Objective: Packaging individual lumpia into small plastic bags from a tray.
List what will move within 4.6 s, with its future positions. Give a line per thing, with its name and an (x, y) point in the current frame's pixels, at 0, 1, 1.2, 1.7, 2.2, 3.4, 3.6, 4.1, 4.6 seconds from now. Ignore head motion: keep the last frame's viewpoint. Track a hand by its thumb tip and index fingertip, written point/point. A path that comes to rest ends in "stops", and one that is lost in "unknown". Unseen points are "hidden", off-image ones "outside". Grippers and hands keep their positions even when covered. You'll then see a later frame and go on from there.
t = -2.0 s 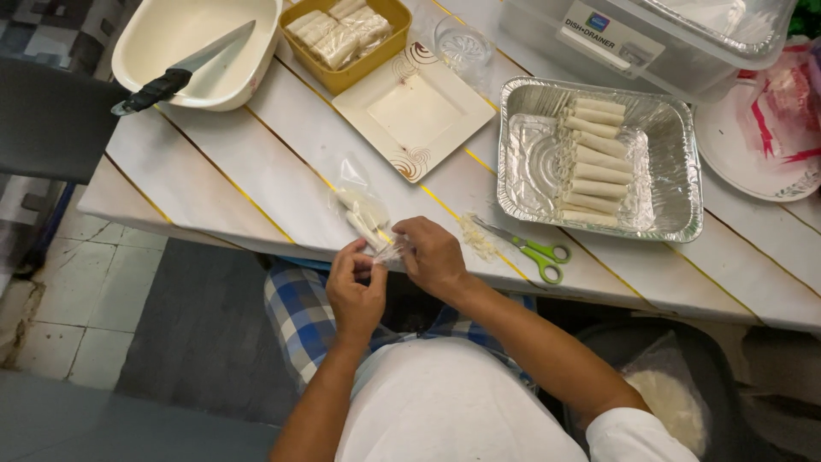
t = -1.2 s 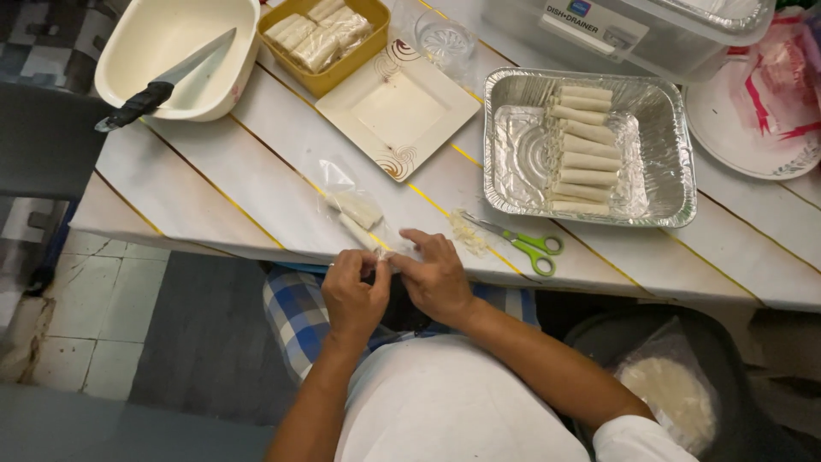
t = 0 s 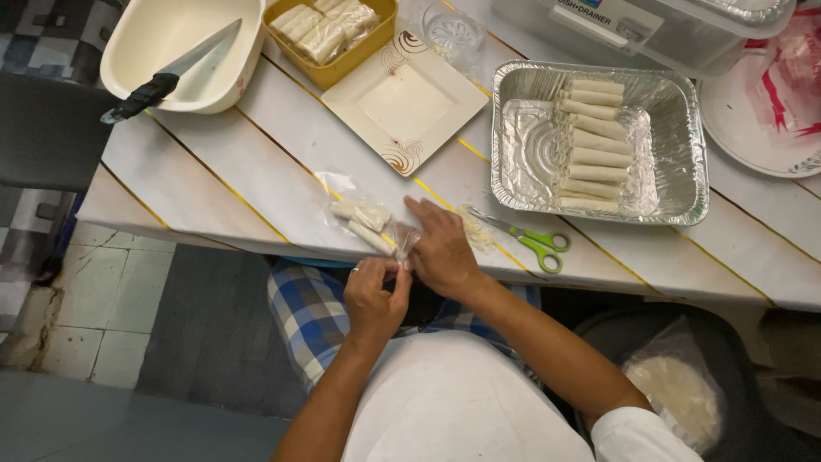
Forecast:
clear plastic bag of lumpia: (363, 221) (360, 213) (360, 212) (356, 207) (352, 210) (345, 204) (346, 199) (349, 195) (341, 196)
single lumpia roll: (371, 237) (373, 228) (371, 229) (371, 220) (361, 229) (356, 221) (363, 215) (365, 210) (366, 193)
left hand: (405, 264)/(399, 275) (412, 255)/(404, 258) (343, 235)/(335, 234) (302, 197)/(290, 184) (396, 253)/(371, 235) (376, 246)/(362, 243) (307, 198)/(277, 178) (303, 183)/(301, 180) (281, 205)/(277, 207)
right hand: (410, 246)/(404, 236) (399, 247)/(414, 237) (397, 243)/(405, 237) (389, 231)/(404, 231) (374, 247)/(372, 221) (375, 232)/(376, 204) (389, 219)/(382, 193) (402, 195)/(375, 179) (387, 165)/(378, 168)

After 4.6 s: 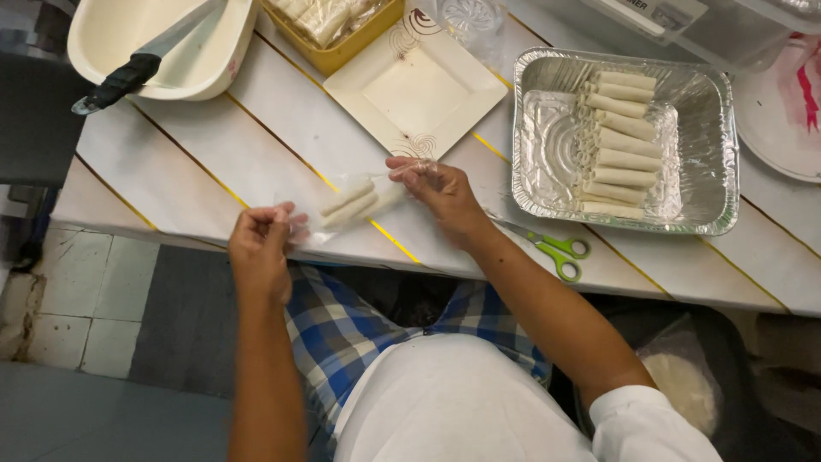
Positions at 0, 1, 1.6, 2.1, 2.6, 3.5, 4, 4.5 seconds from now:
clear plastic bag of lumpia: (350, 205) (381, 237) (353, 236) (356, 235) (361, 242) (365, 246) (366, 236) (370, 236)
single lumpia roll: (378, 201) (403, 232) (383, 233) (381, 234) (386, 239) (389, 249) stops
left hand: (284, 213)/(279, 215) (323, 257)/(355, 237) (292, 250)/(319, 225) (320, 248)/(318, 228) (305, 258)/(319, 246) (340, 259)/(315, 241) (340, 249)/(307, 232) (330, 251)/(313, 240)
right hand: (403, 173)/(392, 175) (400, 190)/(390, 191) (401, 201)/(388, 196) (408, 201)/(408, 198) (415, 195)/(411, 209) (406, 220)/(403, 227) (421, 225)/(409, 207) (425, 246)/(417, 219)

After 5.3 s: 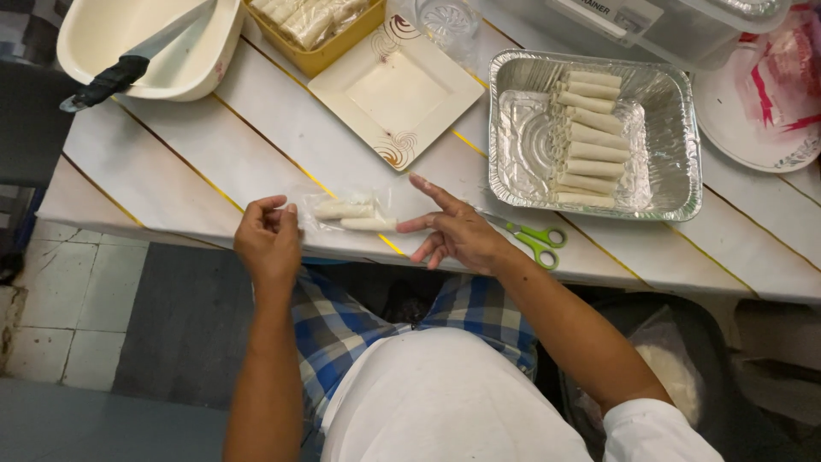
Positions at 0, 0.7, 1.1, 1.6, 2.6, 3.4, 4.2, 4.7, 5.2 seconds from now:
single lumpia roll: (368, 225) (368, 226) (368, 227) (357, 232) (355, 226) (353, 228) (351, 230) (367, 232) (371, 230)
left hand: (290, 210)/(284, 203) (283, 218)/(275, 208) (284, 217)/(270, 208) (408, 261)/(383, 243) (413, 254)/(395, 238) (392, 244)/(390, 241) (394, 244)/(392, 240) (408, 253)/(406, 253) (407, 258)/(402, 255)
right hand: (427, 222)/(413, 177) (424, 226)/(407, 211) (413, 232)/(400, 221) (406, 253)/(388, 212) (420, 274)/(395, 229) (407, 255)/(404, 242) (392, 241)/(390, 224) (403, 219)/(398, 213) (420, 213)/(410, 207)

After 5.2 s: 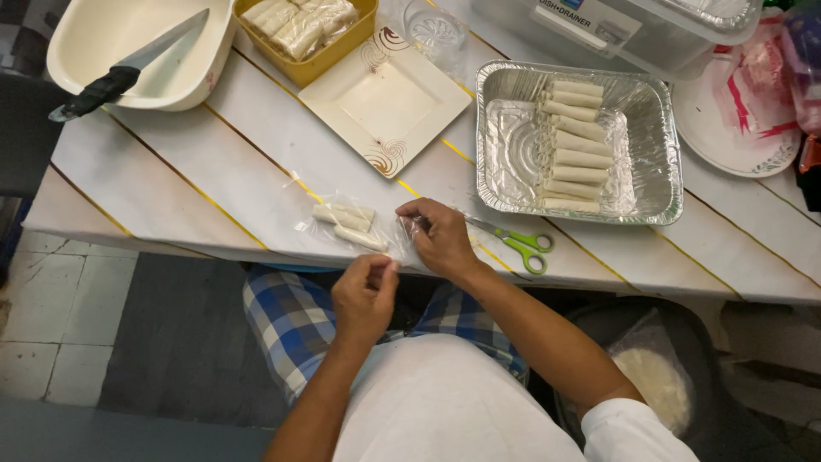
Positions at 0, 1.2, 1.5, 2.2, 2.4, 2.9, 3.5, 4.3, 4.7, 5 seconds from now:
clear plastic bag of lumpia: (344, 221) (342, 222) (340, 222) (335, 218) stops
single lumpia roll: (361, 237) (361, 234) (361, 235) (356, 232) (356, 232) (348, 234) (344, 231) (345, 231) stops
left hand: (396, 265)/(390, 262) (276, 227)/(273, 227) (271, 231)/(268, 231) (264, 226)/(259, 222) (269, 202)/(252, 197) (267, 192)/(261, 181) (267, 186)/(252, 177) (263, 185)/(257, 177) stops
right hand: (409, 220)/(398, 214) (405, 212)/(420, 194) (404, 225)/(419, 222) (413, 226)/(405, 202) (399, 237)/(399, 210) (397, 245)/(396, 211) (382, 233)/(395, 238) (365, 245)/(369, 230) (367, 242)/(375, 228) (378, 229)/(386, 230)

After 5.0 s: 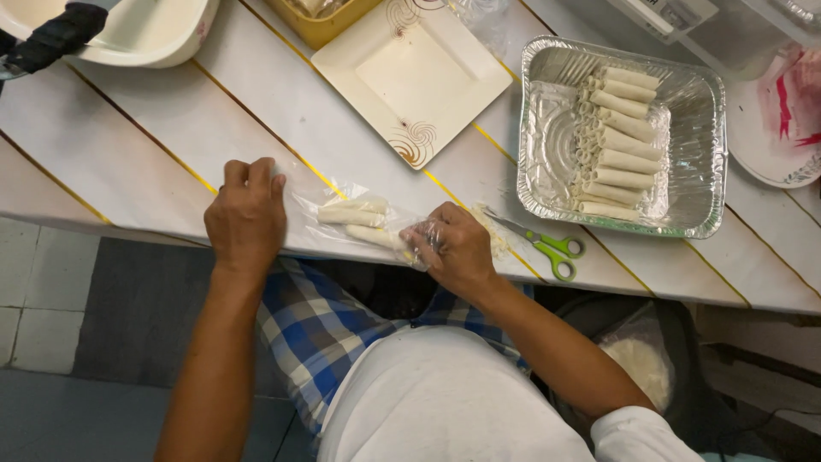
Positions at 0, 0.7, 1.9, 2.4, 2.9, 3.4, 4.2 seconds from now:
single lumpia roll: (376, 236) (374, 238) (373, 234) (363, 241) (359, 247) (360, 238) (360, 238)
left hand: (278, 178)/(269, 167) (284, 186)/(279, 177) stops
right hand: (408, 235)/(415, 236) (391, 252)/(400, 241) (393, 246)/(399, 241) (394, 240)/(394, 252) (381, 269)/(387, 248) (383, 252)/(381, 263) (384, 240)/(381, 254)

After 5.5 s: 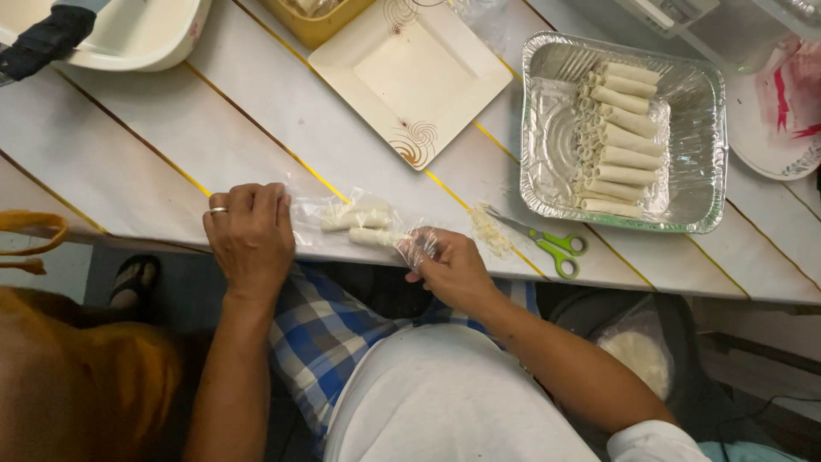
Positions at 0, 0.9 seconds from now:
single lumpia roll: (376, 237) (487, 201)
left hand: (283, 196)/(278, 189) (324, 200)/(310, 169)
right hand: (402, 247)/(404, 252) (508, 210)/(502, 196)

